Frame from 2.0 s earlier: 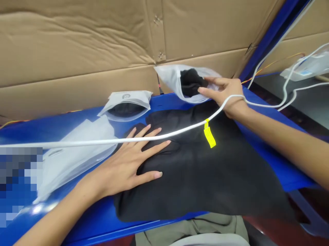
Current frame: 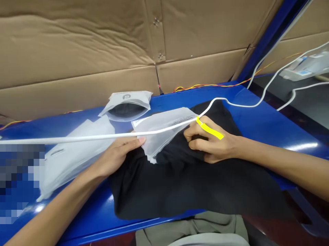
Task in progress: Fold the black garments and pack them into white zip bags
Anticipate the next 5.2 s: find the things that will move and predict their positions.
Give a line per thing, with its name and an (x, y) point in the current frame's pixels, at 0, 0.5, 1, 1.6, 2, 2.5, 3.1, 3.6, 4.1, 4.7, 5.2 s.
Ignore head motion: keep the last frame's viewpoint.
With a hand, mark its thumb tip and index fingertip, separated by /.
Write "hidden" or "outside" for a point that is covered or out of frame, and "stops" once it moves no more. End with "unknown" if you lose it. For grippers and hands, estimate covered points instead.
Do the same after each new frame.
white zip bag: (162, 131) (158, 131) (156, 123) (160, 119) (146, 120) (113, 131) (71, 136) (84, 145) (67, 154) stops
black garment with white logo: (177, 149) (183, 176) (180, 187) (179, 184) (179, 182) (177, 183) (175, 178) (170, 160) (166, 146) (171, 144) (174, 138)
left hand: (149, 139)/(142, 152) (143, 129)/(143, 134) (150, 136)/(142, 114) (135, 126)/(141, 130) (128, 127)/(124, 132) (115, 131)/(108, 130) (100, 134)/(100, 114) (130, 137)/(125, 120) unknown
right hand: (198, 143)/(195, 153) (211, 169)/(215, 176) (199, 190)/(196, 195) (188, 173)/(184, 176) (188, 170)/(184, 174) (190, 167)/(184, 172) (190, 164)/(185, 168) (193, 156)/(186, 158) (193, 158)/(181, 143) (193, 154)/(178, 134) (194, 118)/(191, 118)

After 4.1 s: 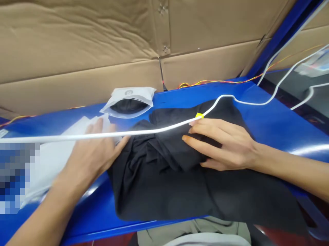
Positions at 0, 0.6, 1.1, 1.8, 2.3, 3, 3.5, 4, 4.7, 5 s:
black garment with white logo: (170, 145) (175, 143) (178, 137) (176, 143) (176, 144) (183, 131) (176, 133) (181, 134) stops
right hand: (199, 159)/(186, 142) (198, 155)/(182, 133) (201, 116)/(197, 116) (200, 125)/(193, 111) (191, 155)/(181, 151) (211, 123)/(209, 105) unknown

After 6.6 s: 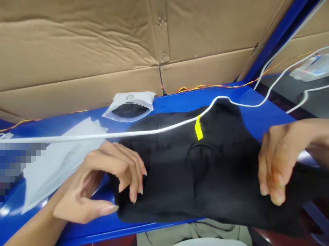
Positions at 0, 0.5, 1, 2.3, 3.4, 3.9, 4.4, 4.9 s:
black garment with white logo: hidden (188, 164) (187, 164) (182, 163) (181, 167) stops
white zip bag with round logo: (131, 105) (131, 105) (131, 105) (131, 105) (132, 104) (133, 106) (134, 106) (133, 92)
black garment: (130, 111) (130, 111) (130, 111) (130, 111) (132, 111) (135, 112) (134, 114) (134, 99)

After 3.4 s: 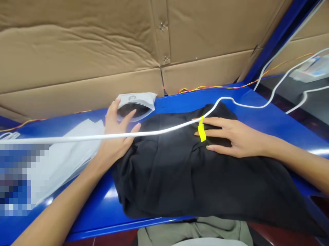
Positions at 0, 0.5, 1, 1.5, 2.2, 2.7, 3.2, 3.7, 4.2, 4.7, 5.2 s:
white zip bag with round logo: (135, 105) (136, 106) (136, 107) (136, 93) (173, 121) (166, 121) (169, 123) (170, 125) (169, 126) (169, 124) (166, 120)
black garment: (135, 111) (137, 112) (136, 114) (136, 99) (176, 128) (173, 132) (176, 138) (178, 141) (183, 146) (185, 157) (180, 161)
left hand: (139, 125)/(138, 112) (135, 119)/(129, 104) (125, 119)/(125, 108) (129, 115)/(122, 107) (155, 140)/(166, 127) (146, 144)/(169, 134) (150, 144)/(159, 141) (149, 139)/(165, 127) (150, 140)/(163, 131) (143, 135)/(157, 128) (139, 134)/(156, 127)
right hand: (207, 146)/(195, 137) (207, 145)/(196, 138) (207, 146)/(196, 139) (207, 145)/(195, 138) (215, 154)/(203, 162) (180, 136)/(173, 124) (191, 135)/(179, 128) (190, 137)/(179, 133) (193, 143)/(188, 141) (207, 164)/(199, 159) (216, 171)/(202, 168)

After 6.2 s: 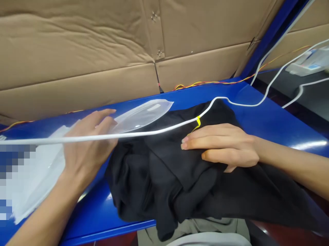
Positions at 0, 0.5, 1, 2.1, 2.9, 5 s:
white zip bag with round logo: (140, 116) (95, 125) (89, 127) (91, 139) stops
black garment: (172, 171) (168, 164) (168, 164) (171, 145) (171, 142) (171, 154)
left hand: (117, 125)/(115, 126) (100, 128)/(90, 131) (114, 130)/(103, 145) (156, 151)/(153, 123) (152, 140)/(141, 107) (147, 146)/(145, 148)
right hand: (206, 164)/(198, 163) (211, 159)/(195, 157) (211, 158)/(195, 156) (196, 141)/(174, 135) (195, 155)/(180, 135) (195, 134)/(188, 137)

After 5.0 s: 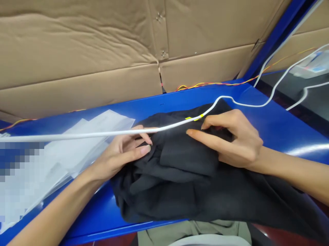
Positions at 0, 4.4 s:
black garment: (175, 154) (174, 125)
left hand: (151, 146)/(149, 147) (123, 123)/(112, 121)
right hand: (200, 135)/(193, 137) (228, 102)/(226, 96)

